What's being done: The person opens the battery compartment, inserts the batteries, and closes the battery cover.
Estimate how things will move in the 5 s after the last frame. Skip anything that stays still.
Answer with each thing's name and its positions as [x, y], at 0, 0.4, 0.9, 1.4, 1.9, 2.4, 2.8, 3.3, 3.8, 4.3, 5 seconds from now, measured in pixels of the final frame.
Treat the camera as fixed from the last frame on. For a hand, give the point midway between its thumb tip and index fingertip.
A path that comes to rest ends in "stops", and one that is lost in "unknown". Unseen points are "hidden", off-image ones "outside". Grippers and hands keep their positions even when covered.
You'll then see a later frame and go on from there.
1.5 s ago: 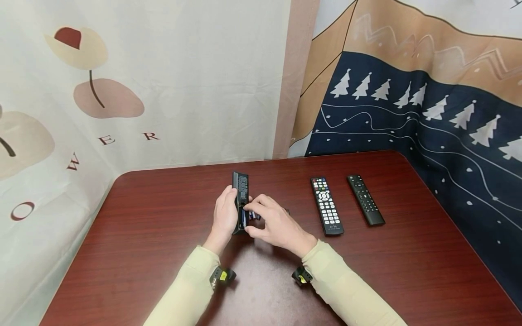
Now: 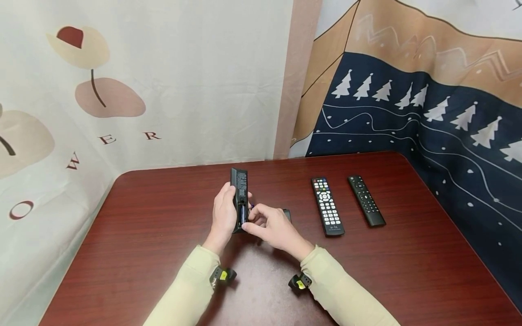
right hand: [240, 225] [241, 224] [241, 225] [241, 224] [241, 225] [243, 219] [249, 212] [253, 211] [254, 212] [254, 215] [251, 217]

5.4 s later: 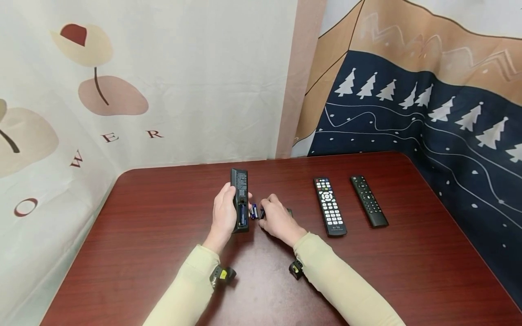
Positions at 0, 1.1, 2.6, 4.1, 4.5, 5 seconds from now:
blue and black battery: [263, 213] [263, 212] [258, 211] [248, 213] stops
right hand: [253, 216] [254, 216] [249, 212] [238, 215] stops

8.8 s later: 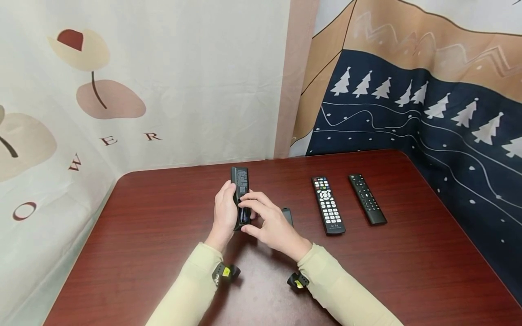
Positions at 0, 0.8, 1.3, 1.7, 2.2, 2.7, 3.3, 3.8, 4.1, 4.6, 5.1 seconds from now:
right hand: [233, 217] [231, 218] [231, 218] [230, 218] [229, 218] [230, 216] [232, 217] [234, 218] [236, 217] [243, 214] [249, 212]

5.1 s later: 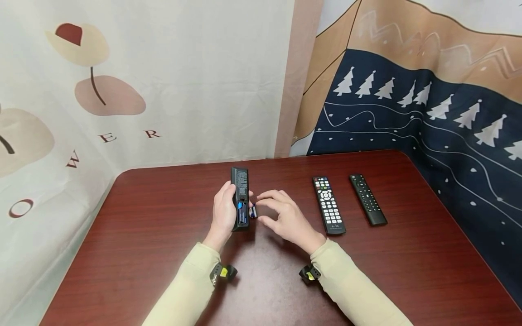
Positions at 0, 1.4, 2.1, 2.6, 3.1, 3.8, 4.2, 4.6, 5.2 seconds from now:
black battery cover: [288, 216] [288, 216] [286, 216] [287, 218] [286, 218] [285, 218] [283, 216] [281, 214] [278, 212]
right hand: [250, 212] [266, 212] [271, 217] [274, 220] [274, 220] [274, 219] [270, 216] [268, 213] [265, 212]

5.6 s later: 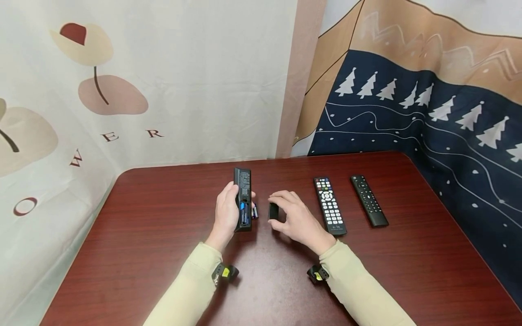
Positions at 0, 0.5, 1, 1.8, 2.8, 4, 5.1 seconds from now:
black battery cover: [274, 211] [268, 211] [264, 212] [256, 213] [249, 214] [249, 216] [247, 219]
right hand: [262, 211] [257, 211] [251, 211] [245, 213] [241, 212] [241, 213] [241, 217]

